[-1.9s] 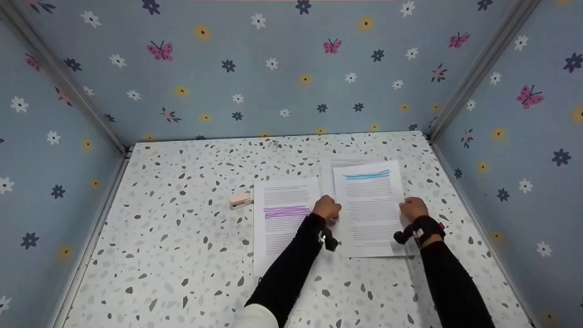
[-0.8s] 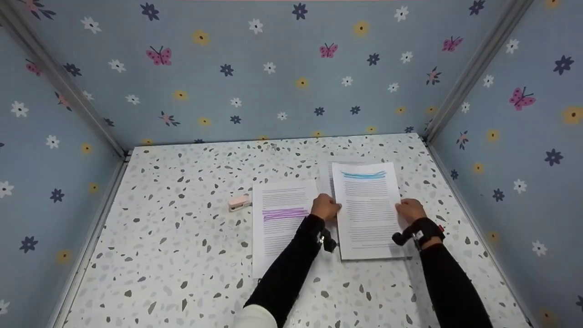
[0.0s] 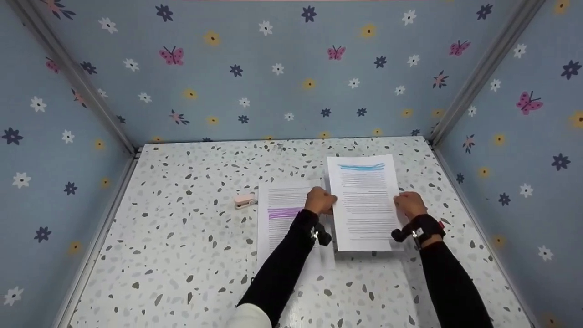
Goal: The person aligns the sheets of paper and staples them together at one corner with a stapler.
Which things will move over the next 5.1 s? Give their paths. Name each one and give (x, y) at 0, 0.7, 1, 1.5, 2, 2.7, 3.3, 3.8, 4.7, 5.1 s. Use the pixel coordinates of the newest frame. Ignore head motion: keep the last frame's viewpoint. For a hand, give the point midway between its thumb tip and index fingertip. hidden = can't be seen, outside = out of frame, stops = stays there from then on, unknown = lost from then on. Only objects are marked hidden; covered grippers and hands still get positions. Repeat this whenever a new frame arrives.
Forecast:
sheet of paper with blue highlight: (365, 202) (336, 196) (324, 197) (308, 207) (297, 216) (292, 224) stops
left hand: (327, 197) (295, 193) (282, 196) (269, 202) (257, 211) (253, 221) stops
right hand: (388, 196) (359, 185) (347, 186) (332, 196) (323, 205) (318, 212) (319, 214) (317, 214) (316, 212) (317, 208)

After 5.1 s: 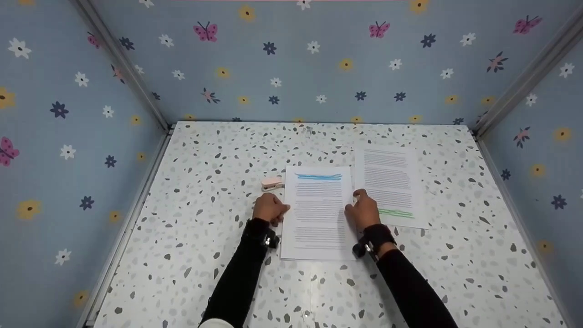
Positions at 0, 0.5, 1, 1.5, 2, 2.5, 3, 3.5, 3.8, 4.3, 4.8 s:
sheet of paper with green highlight: (388, 184) (388, 184) (388, 184) (388, 184) (388, 184) (388, 184) (388, 184) (388, 184) (406, 195) stops
left hand: (279, 205) (279, 205) (279, 205) (296, 192) (332, 185) (355, 190) (366, 193) (361, 184) (362, 182) (363, 182) (366, 190)
right hand: (345, 196) (342, 195) (342, 195) (346, 189) (387, 176) (398, 195) (407, 204) (429, 188) (429, 195) unknown

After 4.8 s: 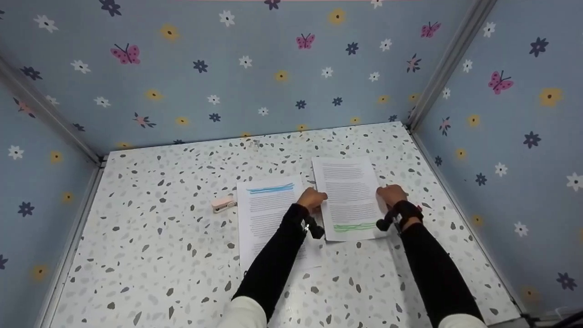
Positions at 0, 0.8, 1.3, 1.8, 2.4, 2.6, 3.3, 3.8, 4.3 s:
sheet of paper with green highlight: (350, 197) (350, 194) (345, 187) (332, 181) (295, 180) (283, 185) (274, 206) (274, 215) (274, 222)
left hand: (318, 195) (313, 193) (307, 185) (292, 177) (255, 182) (244, 188) (236, 208) (237, 219) (237, 225)
right hand: (375, 192) (373, 189) (368, 182) (354, 174) (320, 170) (308, 176) (302, 196) (303, 206) (302, 212)

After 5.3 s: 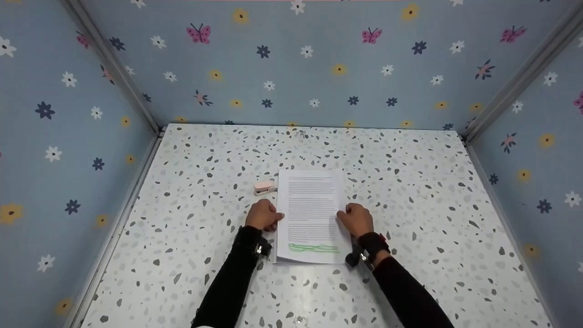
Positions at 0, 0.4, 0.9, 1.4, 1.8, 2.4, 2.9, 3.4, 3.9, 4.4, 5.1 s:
left hand: (272, 211) (272, 211) (272, 211) (272, 211) (272, 211) (263, 199) (267, 196) (267, 192) (275, 204) (276, 205) (283, 201)
right hand: (338, 211) (337, 212) (338, 205) (337, 206) (338, 206) (352, 197) (343, 200) (340, 199) (339, 201) (339, 201) (334, 194)

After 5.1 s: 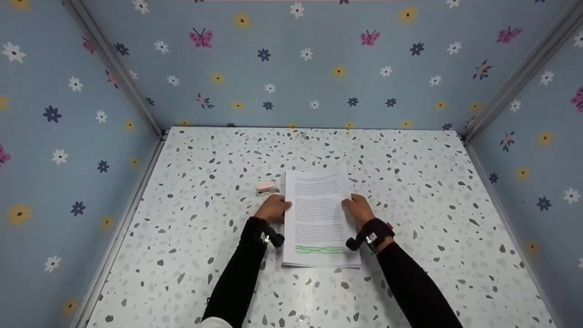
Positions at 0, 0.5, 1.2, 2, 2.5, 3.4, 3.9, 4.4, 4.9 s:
left hand: (284, 201) (289, 188) (290, 173) (293, 168) (294, 165) (290, 151) (294, 162) stops
right hand: (335, 194) (339, 189) (341, 184) (342, 176) (344, 173) (347, 167) stops

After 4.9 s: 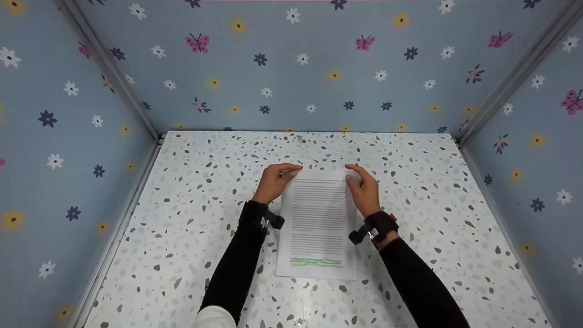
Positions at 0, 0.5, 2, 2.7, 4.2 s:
sheet of paper with green highlight: (318, 223) (317, 225) (321, 220) (325, 228) (327, 232)
left hand: (292, 167) (293, 167) (291, 178) (295, 189) (288, 196)
right hand: (340, 168) (340, 169) (343, 181) (351, 195) (348, 190)

